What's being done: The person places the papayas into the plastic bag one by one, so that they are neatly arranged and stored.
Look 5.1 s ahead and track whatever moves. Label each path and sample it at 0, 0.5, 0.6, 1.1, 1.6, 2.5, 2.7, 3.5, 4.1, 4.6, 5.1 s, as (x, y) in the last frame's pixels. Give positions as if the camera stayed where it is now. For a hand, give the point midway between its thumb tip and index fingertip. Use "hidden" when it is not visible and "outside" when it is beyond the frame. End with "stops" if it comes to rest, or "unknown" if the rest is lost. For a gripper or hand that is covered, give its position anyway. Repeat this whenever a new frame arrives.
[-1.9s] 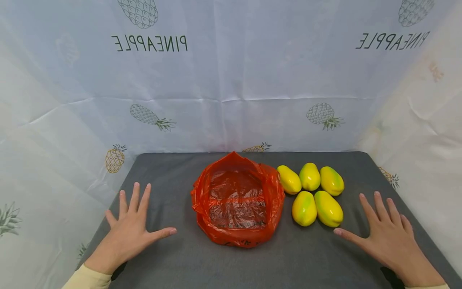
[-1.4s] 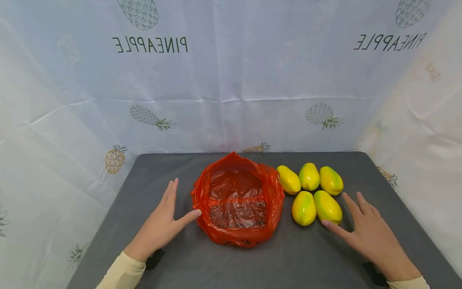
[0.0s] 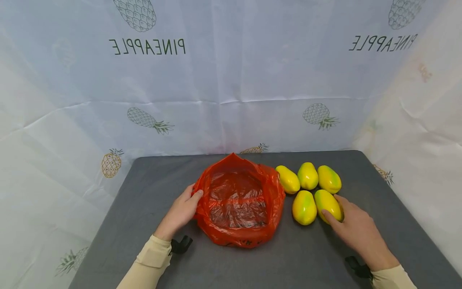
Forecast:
yellow-green papaya: (328, 207) (327, 190) (321, 185) (283, 167) (243, 171) (220, 181) (220, 180) (224, 183) stops
right hand: (332, 205) (329, 189) (322, 184) (284, 167) (243, 170) (219, 183) (219, 183) (220, 179) (299, 166) (327, 168) (332, 171)

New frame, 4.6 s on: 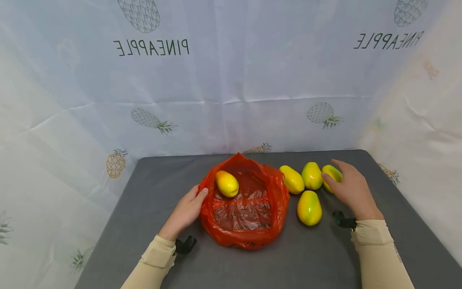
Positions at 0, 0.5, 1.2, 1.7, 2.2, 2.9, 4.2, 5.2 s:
yellow-green papaya: (332, 177) (333, 178) (334, 179) (339, 173) (331, 169) (285, 165) (222, 202) (222, 208)
right hand: (331, 168) (337, 171) (339, 174) (345, 168) (334, 164) (284, 162) (218, 203) (218, 209)

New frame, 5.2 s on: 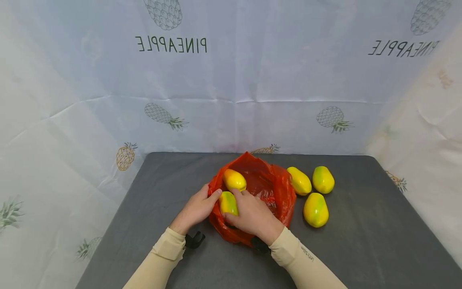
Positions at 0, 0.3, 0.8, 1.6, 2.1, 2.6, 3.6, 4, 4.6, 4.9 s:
yellow-green papaya: (315, 210) (315, 210) (315, 209) (314, 208) (314, 208) (314, 207) (311, 191) (296, 174) (255, 171) (249, 172)
right hand: (226, 205) (238, 195) (282, 185) (312, 200) (312, 201) (312, 202) (307, 186) (292, 169) (250, 168) (244, 172)

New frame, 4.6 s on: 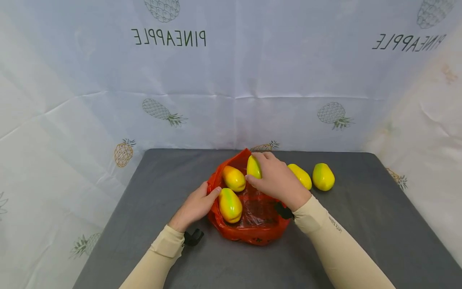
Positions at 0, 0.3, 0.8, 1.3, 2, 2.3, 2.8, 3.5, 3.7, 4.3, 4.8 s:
right hand: (250, 166) (244, 170) (244, 170) (246, 173) (245, 173) (259, 166) (313, 163) (324, 169) (325, 171) (326, 173) (323, 166)

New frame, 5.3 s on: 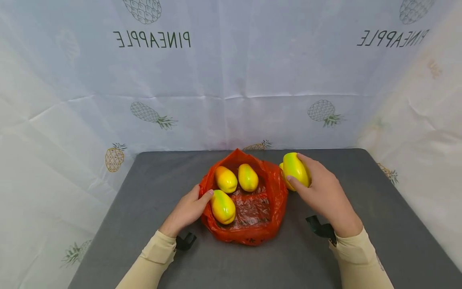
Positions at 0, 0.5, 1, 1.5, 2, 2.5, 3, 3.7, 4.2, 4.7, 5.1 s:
yellow-green papaya: (296, 171) (261, 182) (244, 199) (242, 205) (241, 209) (242, 211) (247, 213) stops
right hand: (294, 167) (257, 180) (238, 199) (236, 207) (237, 214) (239, 217) (253, 183) (291, 165) (289, 170) stops

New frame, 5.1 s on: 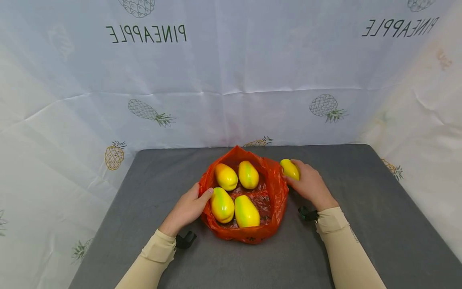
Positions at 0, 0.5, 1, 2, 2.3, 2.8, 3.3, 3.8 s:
yellow-green papaya: (290, 171) (293, 170) (297, 163) (258, 176) (251, 185) (252, 192) (256, 194) (257, 194)
right hand: (290, 170) (293, 168) (296, 162) (256, 174) (249, 184) (251, 191) (257, 194) (259, 198)

